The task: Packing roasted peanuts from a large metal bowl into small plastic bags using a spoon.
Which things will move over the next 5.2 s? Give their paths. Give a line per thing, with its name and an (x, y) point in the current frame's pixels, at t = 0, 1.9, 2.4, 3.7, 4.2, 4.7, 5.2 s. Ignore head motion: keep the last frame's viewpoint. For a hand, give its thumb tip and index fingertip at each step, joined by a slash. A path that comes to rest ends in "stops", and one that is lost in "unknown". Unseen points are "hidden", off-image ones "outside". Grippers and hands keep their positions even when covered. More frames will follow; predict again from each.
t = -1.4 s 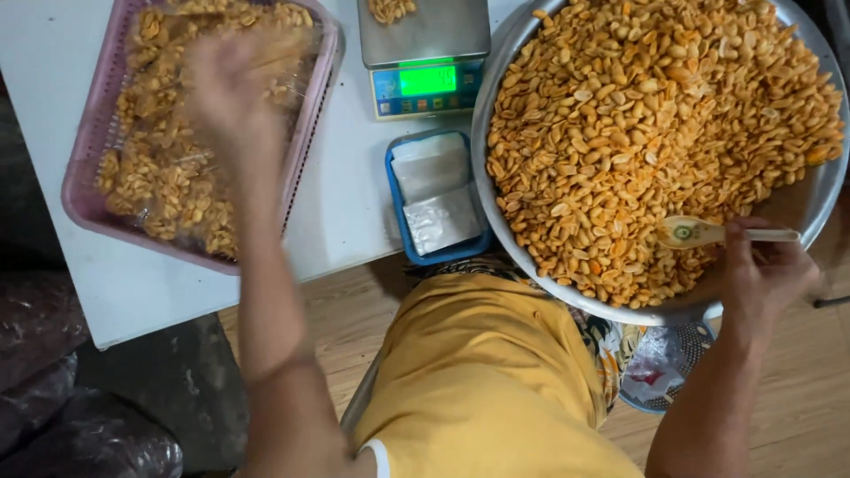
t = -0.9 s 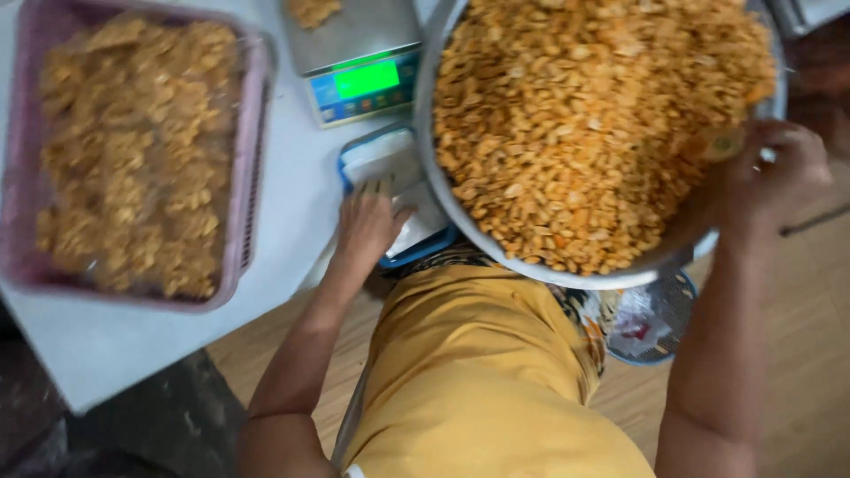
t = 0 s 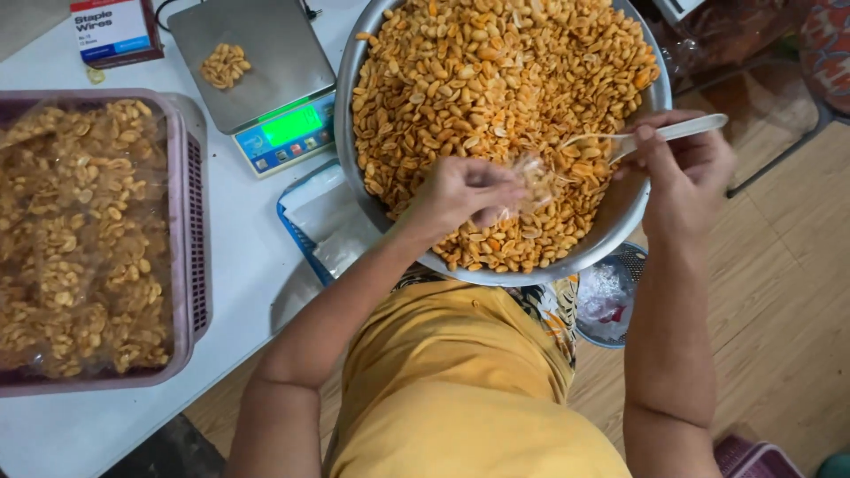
cream plastic spoon: (624, 142) (595, 177) (608, 135) (650, 134) (657, 126) (593, 167) (578, 170)
small clear peanut bag: (531, 183) (292, 57) (292, 57) (292, 57) (292, 57) (292, 57) (325, 94)
small clear peanut bag: hidden hidden (349, 242) (571, 171) (552, 192) (245, 56) (213, 67)
left hand: (518, 188)/(519, 195) outside (356, 235)/(339, 221) (569, 198)/(574, 165) (559, 191)/(560, 174) (247, 60)/(247, 40) (298, 66)/(318, 81)
right hand: (635, 128)/(642, 126) (610, 164)/(608, 158) (625, 139)/(619, 131) (678, 116)/(679, 119) (689, 115)/(696, 112) (612, 157)/(607, 152) (588, 156)/(588, 154)

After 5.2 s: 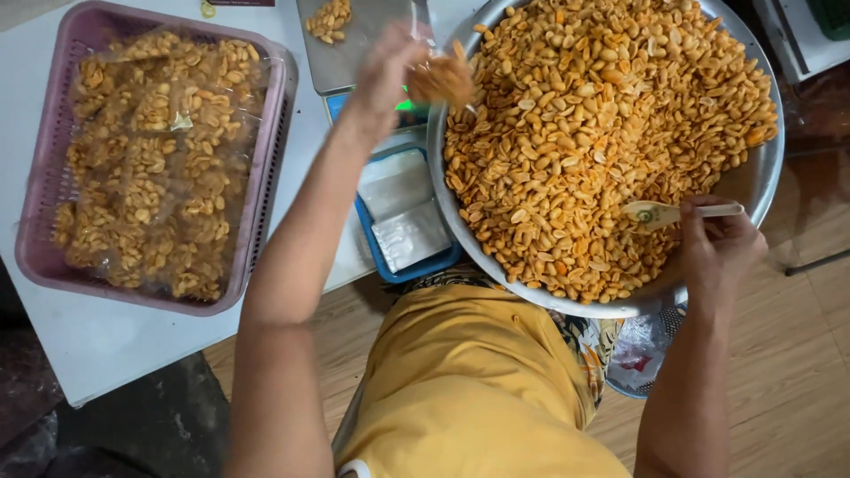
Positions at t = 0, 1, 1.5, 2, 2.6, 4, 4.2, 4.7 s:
cream plastic spoon: (671, 214) (716, 214) (682, 216) (742, 181) (676, 218) (777, 189) (750, 180) (793, 187)
small clear peanut bag: (441, 80) (642, 262) hidden hidden hidden hidden hidden hidden
small clear peanut bag: hidden hidden hidden hidden (478, 205) (643, 200) (640, 216) (667, 207)
left hand: (432, 47)/(445, 66) (651, 215)/(656, 243) (347, 160)/(348, 145) (403, 218)/(390, 190) (479, 213)/(484, 195) (633, 219)/(629, 219) (644, 228)/(654, 202) (665, 218)/(673, 190)
right hand: (686, 202)/(687, 200) (703, 215)/(695, 200) (701, 207)/(701, 206) (751, 178)/(749, 175) (687, 207)/(684, 207) (804, 179)/(805, 177) (770, 180)/(766, 177) (812, 185)/(813, 178)

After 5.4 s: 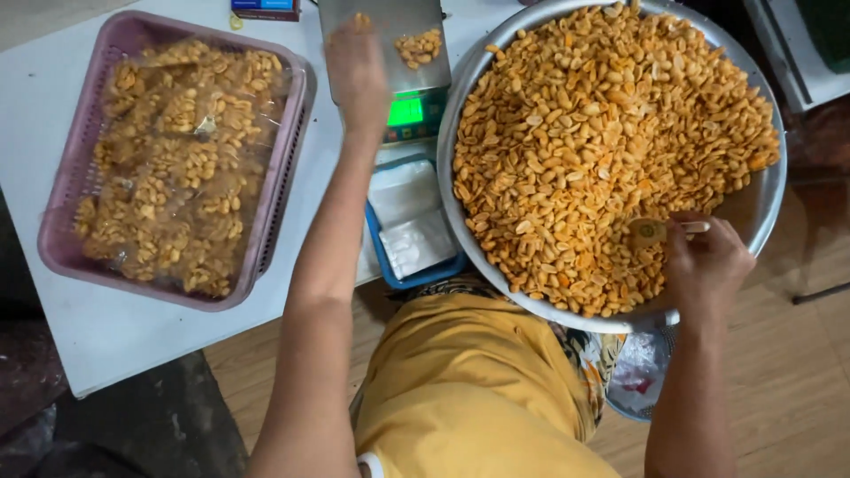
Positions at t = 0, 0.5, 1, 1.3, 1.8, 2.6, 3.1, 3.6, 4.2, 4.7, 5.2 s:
cream plastic spoon: (664, 230) (697, 228) (672, 225) (730, 227) (712, 232) (694, 212) (678, 235) (728, 212) (786, 211) (686, 235) (659, 237)
small clear peanut bag: (359, 27) (504, 137) (589, 232) (610, 252) hidden hidden hidden hidden hidden hidden hidden
small clear peanut bag: (418, 48) (418, 48) (418, 48) (418, 48) (418, 48) (418, 48) (418, 48) (418, 48) (418, 48) (418, 48) (436, 78)
small clear peanut bag: hidden hidden hidden hidden hidden (412, 231) (491, 207) (631, 237) (659, 243) (374, 58) (355, 54)
left hand: (367, 61)/(376, 29) (504, 150)/(498, 105) (577, 261)/(596, 215) (592, 278)/(617, 221) (347, 73)/(354, 75) (424, 230)/(407, 223) (488, 214)/(495, 208) (637, 243)/(640, 227) (643, 238)/(644, 236) (374, 65)/(388, 43) (413, 46)/(414, 44)
right hand: (685, 221)/(679, 217) (722, 213)/(723, 214) (695, 214)/(699, 213) (765, 217)/(766, 218) (739, 232)/(743, 228) (700, 212)/(697, 210) (689, 227)/(691, 223) (748, 216)/(745, 212) (824, 204)/(830, 206) (709, 227)/(708, 225) (673, 225)/(673, 222)

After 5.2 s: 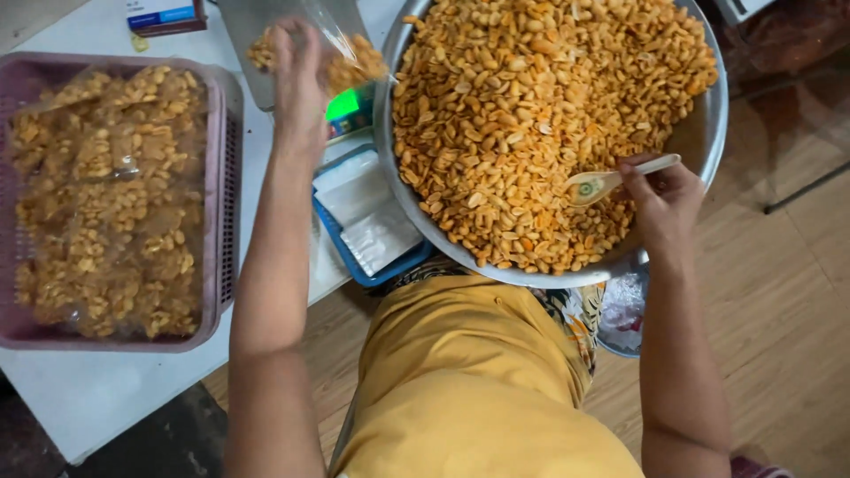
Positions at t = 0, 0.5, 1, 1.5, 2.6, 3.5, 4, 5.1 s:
cream plastic spoon: (614, 179) (666, 162) (685, 161) (645, 183) (660, 164) (752, 133) (660, 168) (657, 168)
small clear peanut bag: (352, 61) (542, 215) (518, 203) (85, 96) hidden hidden hidden hidden
small clear peanut bag: (264, 50) (264, 50) (264, 50) (264, 50) (264, 50) (264, 50) (264, 50) (511, 209)
small clear peanut bag: hidden hidden hidden hidden (513, 196) (617, 180) (373, 23) (332, 45)
left hand: (316, 31)/(318, 30) (534, 235)/(555, 188) (511, 186)/(511, 180) (95, 78)/(52, 76) (517, 203)/(497, 217) (619, 194)/(621, 170) (355, 25)/(355, 29) (504, 236)/(518, 193)
right hand: (625, 165)/(624, 162) (688, 147)/(687, 147) (702, 158)/(708, 153) (668, 178)/(663, 185) (677, 151)/(680, 147) (778, 118)/(783, 121) (681, 155)/(678, 151) (681, 152)/(680, 152)

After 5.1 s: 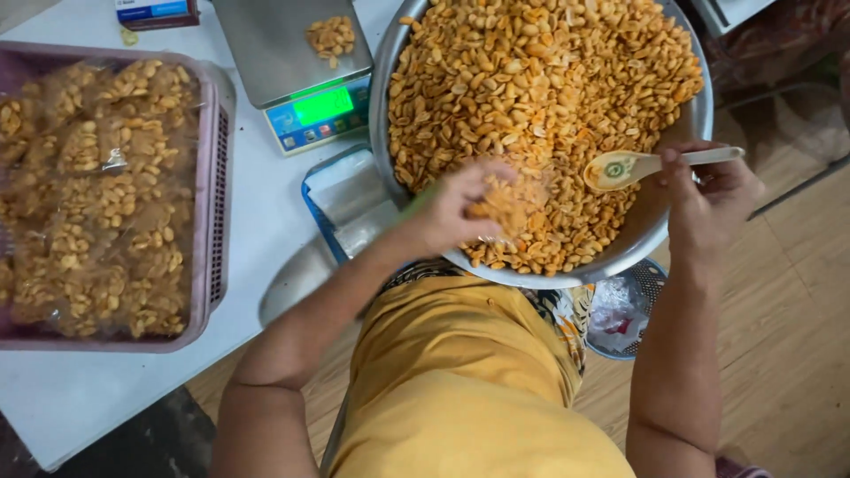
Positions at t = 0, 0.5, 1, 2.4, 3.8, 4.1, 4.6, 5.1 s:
cream plastic spoon: (648, 165) (668, 155) (639, 179) (664, 144) (600, 187) (603, 190) (617, 187) (602, 193)
small clear peanut bag: (507, 202) (504, 193) (59, 84) hidden hidden hidden hidden hidden
small clear peanut bag: (331, 37) (331, 37) (331, 37) (331, 37) (329, 52) (435, 125) (561, 226) hidden
small clear peanut bag: hidden hidden hidden (567, 182) (266, 52) stops
left hand: (500, 228)/(514, 186) (498, 186)/(500, 186) (58, 66)/(25, 65) (560, 187)/(556, 193) (316, 39)/(319, 43) (419, 111)/(424, 80) (566, 184)/(581, 201) (232, 157)/(246, 144)
right hand: (672, 149)/(670, 149) (687, 148)/(698, 147) (656, 173)/(657, 189) (686, 129)/(679, 129) (609, 177)/(609, 171) (612, 177)/(612, 171) (619, 179)/(616, 179) (619, 183)/(614, 173)

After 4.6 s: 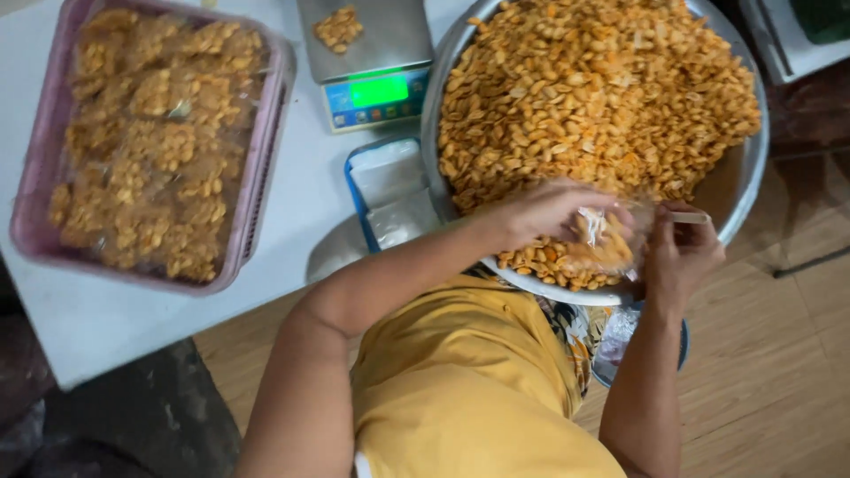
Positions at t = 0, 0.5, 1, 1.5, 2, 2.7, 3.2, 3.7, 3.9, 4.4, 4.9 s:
cream plastic spoon: (660, 215) (643, 219) (645, 218) (696, 177) (653, 216) (721, 171) (754, 173) (651, 217) (650, 208) (671, 203) (767, 189)
small clear peanut bag: (337, 28) (337, 28) (337, 28) (337, 28) (337, 28) (337, 28) (337, 28) (337, 28) (347, 26) (521, 174) (625, 201)
small clear peanut bag: hidden hidden hidden (402, 211) (518, 205) (651, 190) (632, 197) (412, 44) stops
left hand: (614, 202)/(626, 221) (296, 124)/(309, 114) (143, 173)/(114, 148) (399, 205)/(393, 203) (501, 207)/(506, 206) (622, 221)/(639, 181) (615, 188)/(619, 189) (378, 90)/(408, 37) (346, 48)/(341, 46) (526, 200)/(546, 165) (620, 233)/(638, 185)
right hand: (663, 208)/(660, 208) (663, 211)/(659, 201) (669, 209)/(653, 210) (696, 178)/(705, 188) (660, 206)/(663, 206) (756, 158)/(749, 160) (798, 159)/(793, 171) (663, 205)/(668, 202) (666, 199)/(663, 200) (692, 192)/(692, 189) (801, 188)/(802, 187)

